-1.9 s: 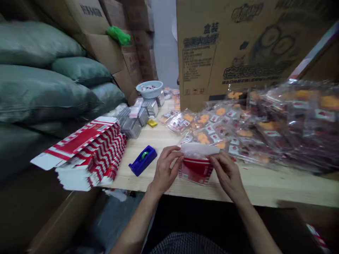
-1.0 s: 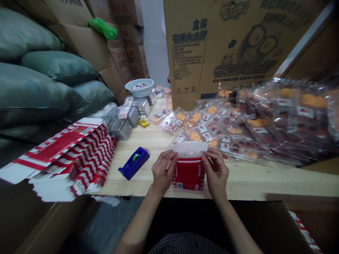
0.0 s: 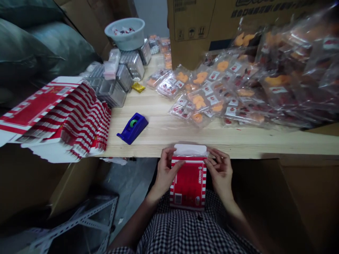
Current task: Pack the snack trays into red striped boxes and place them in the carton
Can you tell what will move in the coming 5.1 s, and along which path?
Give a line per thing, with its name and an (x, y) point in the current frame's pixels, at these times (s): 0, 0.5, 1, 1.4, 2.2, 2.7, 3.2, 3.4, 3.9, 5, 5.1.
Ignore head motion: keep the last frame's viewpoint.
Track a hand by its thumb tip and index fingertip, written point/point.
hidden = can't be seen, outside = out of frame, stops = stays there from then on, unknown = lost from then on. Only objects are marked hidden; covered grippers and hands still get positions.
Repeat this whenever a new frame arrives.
left hand: (183, 161)/(176, 152) (176, 159)/(176, 167) (181, 154)/(173, 153) (181, 160)/(186, 158) (184, 159)/(183, 161) (193, 157)/(201, 151) (193, 155)/(198, 153) (195, 156)/(198, 157) (195, 154)/(195, 157) (182, 158)/(189, 156) (181, 159)/(189, 156)
right hand: (206, 161)/(212, 151) (203, 160)/(204, 166) (202, 157)/(202, 148) (202, 159)/(201, 158) (196, 162)/(196, 164) (198, 163)/(199, 154) (200, 159)/(199, 153) (199, 156)/(199, 156) (199, 154)/(201, 156) (197, 160)/(190, 155) (198, 161)/(192, 156)

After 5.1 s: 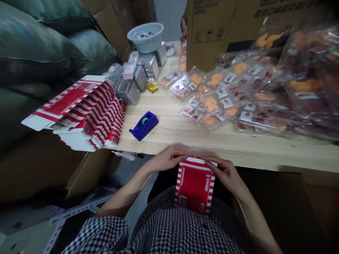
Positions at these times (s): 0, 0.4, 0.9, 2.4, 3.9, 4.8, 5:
left hand: (189, 159)/(197, 158) (184, 163)/(193, 158) (187, 159)/(191, 158) (182, 163)/(183, 158) (192, 156)/(194, 158) (199, 160)/(204, 161) (195, 163)/(201, 160)
right hand: (206, 163)/(200, 159) (204, 164)/(200, 164) (196, 160)/(196, 160) (210, 166)/(206, 163) (203, 157)/(203, 156) (207, 161)/(207, 162) (210, 167)/(210, 165)

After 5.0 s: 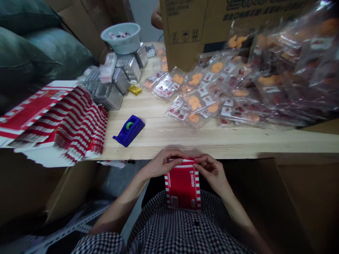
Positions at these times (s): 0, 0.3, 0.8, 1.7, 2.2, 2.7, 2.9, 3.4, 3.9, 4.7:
red striped snack box: (183, 185) (183, 186) (182, 184) (181, 186) (183, 186) (181, 183) (179, 165) (177, 177) (181, 179) (176, 179)
left hand: (183, 163)/(189, 159) (173, 167)/(177, 160) (172, 160)/(179, 157) (169, 164)/(176, 159) (176, 163)/(180, 158) (169, 164)/(172, 158) (166, 162)/(165, 144) (162, 165)/(162, 149) (122, 134)/(120, 140) (124, 152)/(125, 153)
right hand: (197, 165)/(198, 163) (197, 166)/(196, 165) (190, 164)/(186, 162) (186, 163)/(183, 163) (185, 161)/(180, 162) (196, 166)/(193, 158) (198, 165)/(192, 158) (191, 166)/(184, 163) (193, 170)/(187, 167) (185, 175)/(179, 172)

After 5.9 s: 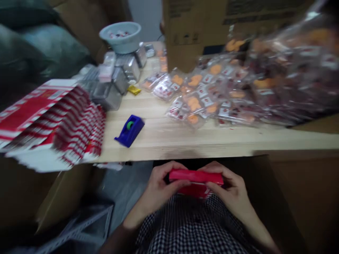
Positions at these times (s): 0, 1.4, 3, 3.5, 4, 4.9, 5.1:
red striped snack box: (29, 109) (29, 109) (29, 109) (30, 109) (64, 93) (200, 156) (206, 156)

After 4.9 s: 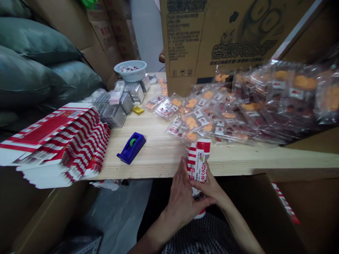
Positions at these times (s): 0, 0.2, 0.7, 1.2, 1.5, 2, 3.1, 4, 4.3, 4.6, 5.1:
red striped snack box: (199, 173) (204, 173) (191, 179) (194, 182) (197, 181) (190, 181) (197, 178) (191, 189) stops
left hand: (215, 204)/(186, 160) (226, 225)/(203, 167) (188, 163)/(183, 151) (190, 169)/(188, 157) (190, 168)/(186, 153) (181, 168)/(185, 164) (179, 167)/(175, 151) (176, 166)/(179, 170) (178, 163)/(176, 156) (177, 165)/(179, 163) (181, 165)/(184, 164)
right hand: (191, 179)/(195, 156) (202, 179)/(198, 162) (205, 171)/(195, 165) (206, 170)/(205, 156) (202, 167)/(210, 150) (199, 169)/(200, 154) (207, 167)/(212, 150) (203, 173)/(205, 170) (200, 166)/(202, 168) (197, 165)/(195, 158) (198, 165)/(195, 165)

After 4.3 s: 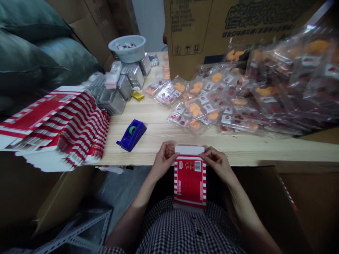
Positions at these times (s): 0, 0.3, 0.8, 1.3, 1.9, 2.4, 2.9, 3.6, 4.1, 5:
left hand: (179, 153)/(176, 144) (177, 154)/(180, 153) (181, 155)/(185, 153) (183, 152)/(186, 153) (185, 152)/(187, 154) (186, 152)/(186, 154) (184, 152)/(186, 152) (186, 152)/(188, 151) (186, 151)/(189, 151) (181, 152)/(187, 153)
right hand: (202, 156)/(204, 158) (199, 155)/(197, 148) (200, 155)/(196, 155) (198, 153)/(194, 152) (201, 153)/(197, 152) (202, 153)/(197, 151) (205, 154)/(200, 151) (204, 154)/(201, 153) (204, 154)/(201, 153) (205, 156)/(205, 157)

